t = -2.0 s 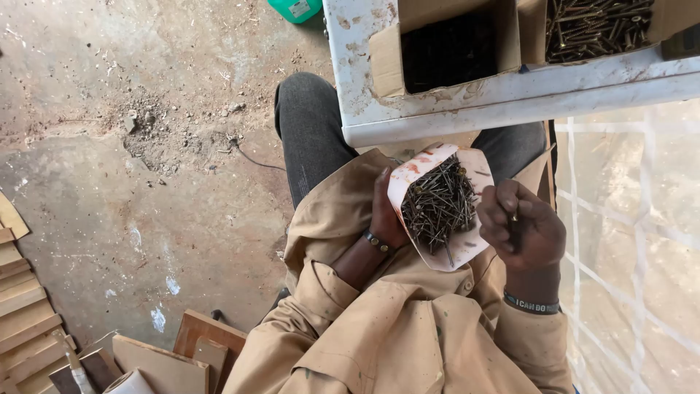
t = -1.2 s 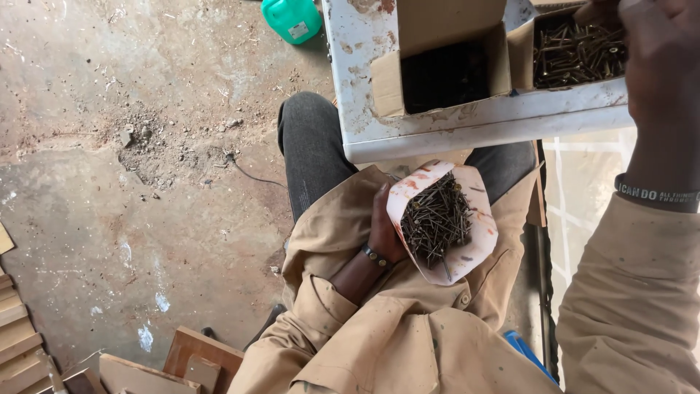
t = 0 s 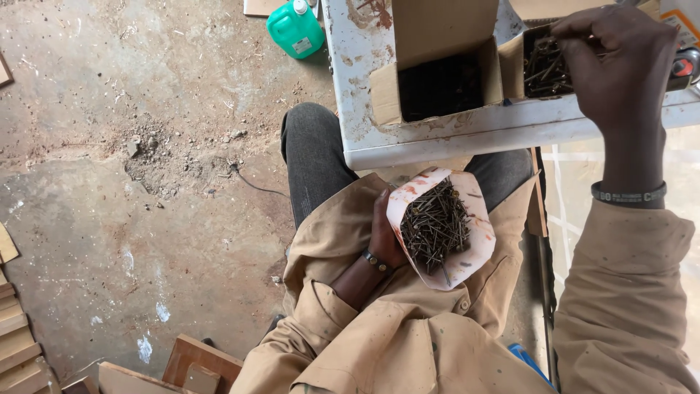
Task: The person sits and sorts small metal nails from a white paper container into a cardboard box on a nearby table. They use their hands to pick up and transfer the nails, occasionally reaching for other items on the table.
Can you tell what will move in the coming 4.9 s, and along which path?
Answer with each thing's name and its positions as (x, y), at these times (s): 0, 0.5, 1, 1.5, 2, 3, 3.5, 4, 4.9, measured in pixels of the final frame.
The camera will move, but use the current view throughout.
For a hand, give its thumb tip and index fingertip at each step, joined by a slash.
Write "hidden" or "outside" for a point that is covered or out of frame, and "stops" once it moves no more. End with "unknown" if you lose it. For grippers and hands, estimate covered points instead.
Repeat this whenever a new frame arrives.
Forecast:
right hand: (568, 35)/(555, 31) (565, 28)/(581, 28) (547, 53)/(560, 37) (542, 66)/(531, 33) (547, 44)/(539, 32) (563, 36)/(559, 28) (550, 46)/(539, 28) (551, 35)/(552, 31) (563, 62)/(565, 59)

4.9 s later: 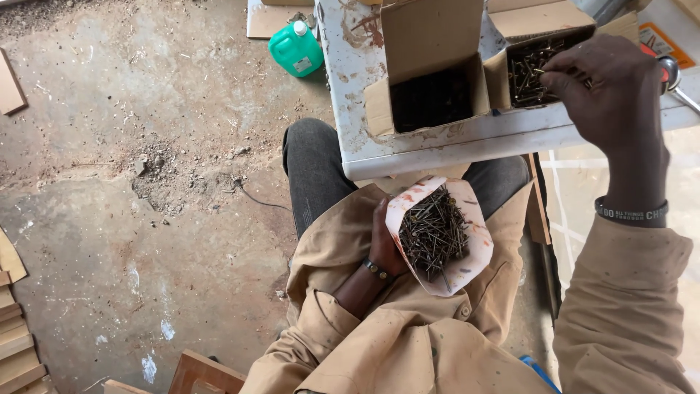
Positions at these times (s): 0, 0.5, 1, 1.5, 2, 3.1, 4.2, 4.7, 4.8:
right hand: (546, 71)/(548, 69) (573, 76)/(553, 72) (603, 26)/(594, 27) (557, 56)/(563, 41) (553, 61)/(547, 48) (530, 57)/(514, 46) (533, 61)/(538, 57) (558, 47)/(527, 41) (559, 48)/(528, 40)

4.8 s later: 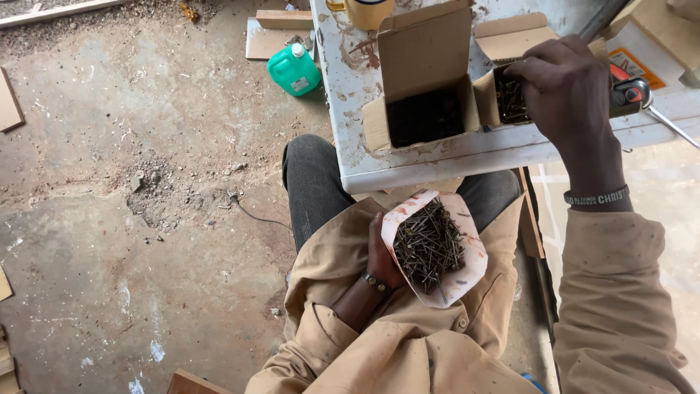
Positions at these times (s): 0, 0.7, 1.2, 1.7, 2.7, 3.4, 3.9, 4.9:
white container of nails: (434, 247) (425, 246) (426, 243) (454, 263) (457, 257) stops
left hand: (381, 212)/(420, 202) (375, 213)/(415, 203) (382, 206)/(424, 206) (410, 225)/(435, 220) (429, 226)/(443, 206) (428, 219)/(441, 205) (423, 214)/(442, 205) (411, 208)/(436, 205)
right hand: (539, 71)/(511, 64) (488, 206)/(485, 193) (474, 235)/(463, 215) (476, 217)/(457, 206) (458, 235)/(456, 240) (490, 234)/(479, 230) (477, 254)/(474, 229) (456, 244)/(449, 241)

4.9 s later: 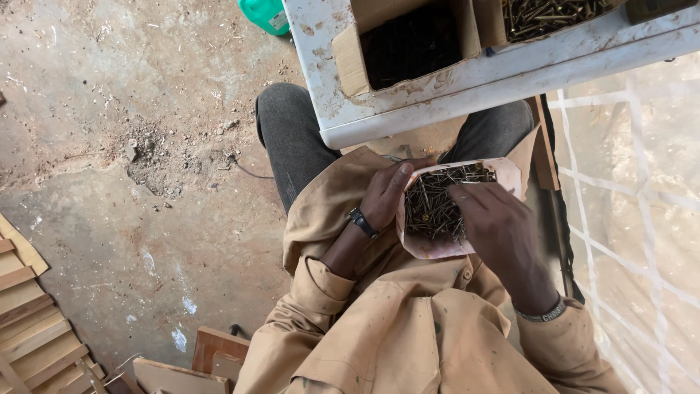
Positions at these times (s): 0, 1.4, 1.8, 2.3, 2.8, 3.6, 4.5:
left hand: (404, 162)/(434, 155) (414, 162)/(439, 151) (416, 162)/(442, 152) (420, 163)/(444, 154) (414, 161)/(436, 153) (417, 164)/(439, 152) (425, 189)/(440, 157)
right hand: (458, 197)/(451, 194) (438, 217)/(433, 204) (430, 214)/(423, 190) (433, 223)/(428, 218) (477, 177)/(463, 188) (446, 229)/(452, 220) (453, 209)/(452, 201)

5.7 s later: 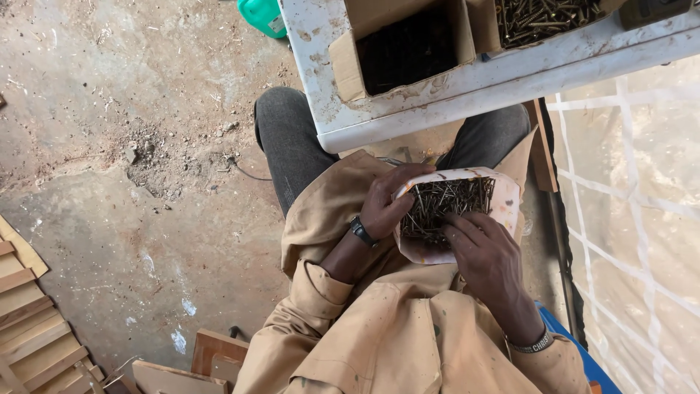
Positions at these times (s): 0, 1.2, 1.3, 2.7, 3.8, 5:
white container of nails: (455, 214) (449, 208) (448, 209) (446, 206) (450, 205) (438, 186)
left hand: (412, 191)/(432, 164) (406, 181)/(424, 158) (405, 181)/(424, 159) (406, 177)/(423, 155) (407, 179)/(428, 153) (395, 172)/(418, 143)
right hand: (451, 232)/(446, 230) (465, 193)/(458, 187) (458, 198)/(450, 190) (471, 194)/(440, 165) outside outside

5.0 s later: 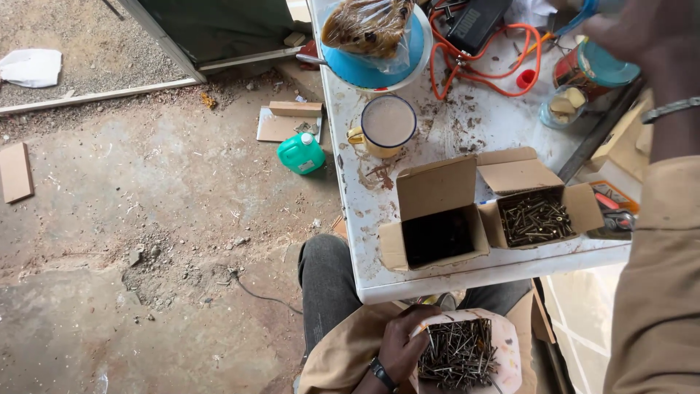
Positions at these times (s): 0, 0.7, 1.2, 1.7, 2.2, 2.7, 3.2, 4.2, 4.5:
white container of nails: (464, 355) (471, 372) (471, 375) (470, 373) (471, 371) (471, 373) (469, 373) (475, 377) (471, 348)
small blue and white box: (596, 15) (511, 111) (511, 124) (514, 112) (510, 112) (529, 100) (518, 132) (534, 115) hidden
left hand: (425, 336)/(443, 311) (432, 346)/(449, 320) (434, 347)/(449, 322) (433, 346)/(449, 321) (434, 346)/(449, 320) (434, 346)/(450, 321) (435, 348)/(450, 321) (436, 340)/(447, 320) (431, 321)/(445, 301)
right hand: (600, 17)/(644, 24) (540, 110)/(540, 69) (532, 123)/(538, 74) (531, 118)/(549, 64) (531, 110)/(545, 65) (559, 89)/(563, 74) (538, 143)/(553, 96) (552, 133)/(566, 78) (616, 198)/(624, 203)

